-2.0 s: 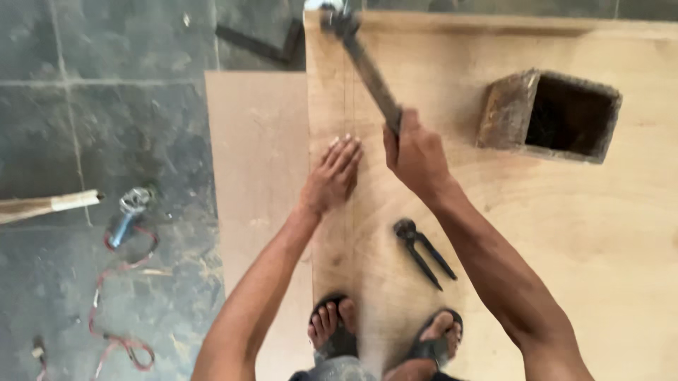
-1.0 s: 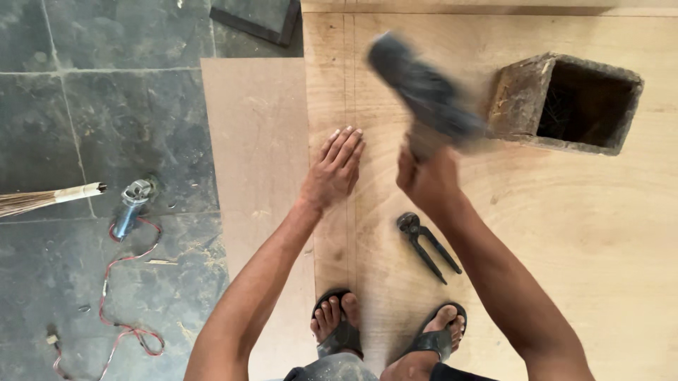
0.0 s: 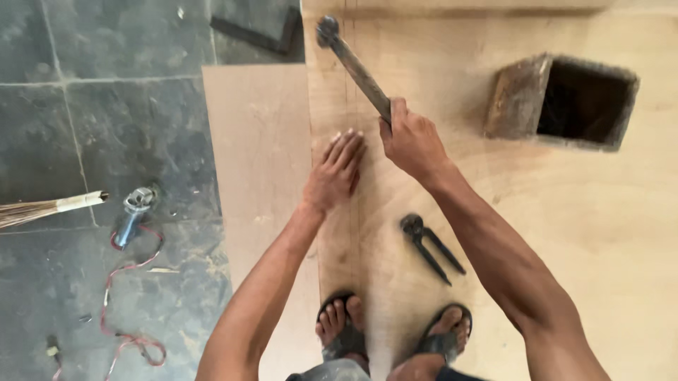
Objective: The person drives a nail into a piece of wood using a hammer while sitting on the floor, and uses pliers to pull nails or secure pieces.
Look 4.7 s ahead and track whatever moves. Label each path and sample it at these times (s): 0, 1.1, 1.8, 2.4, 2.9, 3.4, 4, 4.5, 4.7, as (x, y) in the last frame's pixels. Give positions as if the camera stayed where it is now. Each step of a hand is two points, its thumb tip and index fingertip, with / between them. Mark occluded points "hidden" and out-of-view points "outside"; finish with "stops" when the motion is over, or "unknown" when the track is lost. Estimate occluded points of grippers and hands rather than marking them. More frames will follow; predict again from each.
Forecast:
ball-peen hammer with wooden handle: (370, 88) (374, 100) (401, 95) (393, 114) (399, 112) (416, 128) (420, 142) stops
left hand: (356, 168)/(363, 141) (354, 169)/(361, 142) (355, 167)/(362, 143) (308, 131)/(287, 109) (342, 94)/(338, 80) (307, 100)/(311, 87) (372, 149)/(368, 127) (373, 173)/(374, 154) (405, 172)/(405, 152)
right hand: (383, 115)/(394, 106) (381, 134)/(395, 126) (389, 135)/(407, 123) (382, 127)/(387, 134) (388, 120)/(392, 134) (406, 142)/(421, 137) (548, 129)/(559, 123) (584, 106)/(584, 100) (450, 156)/(454, 154)

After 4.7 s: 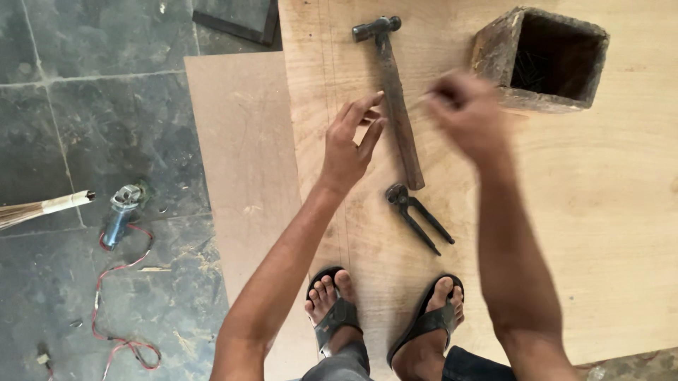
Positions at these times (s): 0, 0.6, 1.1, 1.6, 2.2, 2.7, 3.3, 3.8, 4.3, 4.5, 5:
ball-peen hammer with wooden handle: (397, 101) (395, 90) (391, 89) (393, 72) (401, 58) (399, 32) (400, 21) (400, 31) (399, 36) stops
small metal nail: (425, 97) (315, 4) outside stops
left hand: (381, 121)/(380, 98) (318, 28)/(315, 19) (323, 2)/outside (324, 4)/outside (322, 5)/outside (323, 5)/outside (323, 9)/(322, 3) stops
right hand: (425, 101)/(428, 99) (386, 109)/(409, 82) (389, 113)/(379, 107) (388, 100)/(393, 98) (398, 82)/(407, 78) (396, 58)/(409, 40) (398, 48)/(412, 28) (398, 60)/(411, 42) (397, 63)/(409, 48) (394, 60)/(406, 42) (393, 64)/(409, 59)

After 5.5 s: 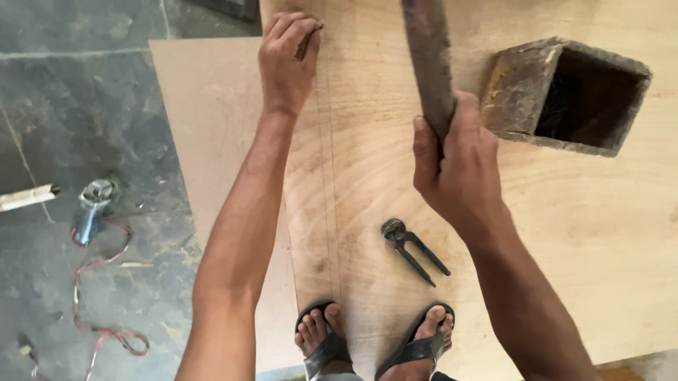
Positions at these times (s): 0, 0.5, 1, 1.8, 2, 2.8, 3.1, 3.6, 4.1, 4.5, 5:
ball-peen hammer with wooden handle: (434, 76) (409, 75) (387, 82) (397, 81) (415, 79) (396, 80) (374, 91) (379, 76) (426, 78) (406, 82) (456, 92)
left hand: (320, 26)/(316, 21) (320, 29)/(318, 23) (319, 29)/(317, 23) (334, 129)/(329, 96) (338, 151)/(329, 113) (335, 143)/(327, 106) (336, 145)/(327, 109) (335, 143)/(329, 106) (335, 144)/(329, 107) stops
right hand: (421, 124)/(440, 110) (402, 106)/(423, 99) (391, 122)/(405, 119) (392, 117)/(412, 101) (410, 119)/(430, 113) (396, 124)/(414, 116) (379, 126)/(393, 114) (379, 117)/(392, 105) (408, 133)/(428, 122) (397, 136)/(414, 124) (417, 142)/(437, 131)

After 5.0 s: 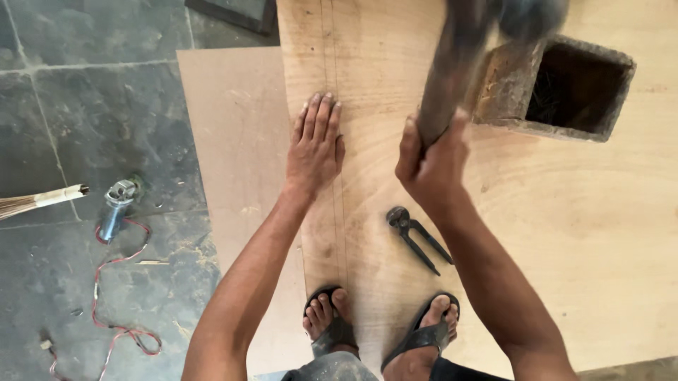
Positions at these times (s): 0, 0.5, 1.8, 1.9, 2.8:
ball-peen hammer with wooden handle: (447, 79) (396, 86) (377, 76) (392, 69) (417, 76)
right hand: (414, 125)/(432, 116) (385, 121)/(403, 111) (379, 107)/(393, 99) (389, 107)/(405, 96) (400, 110)/(414, 106)

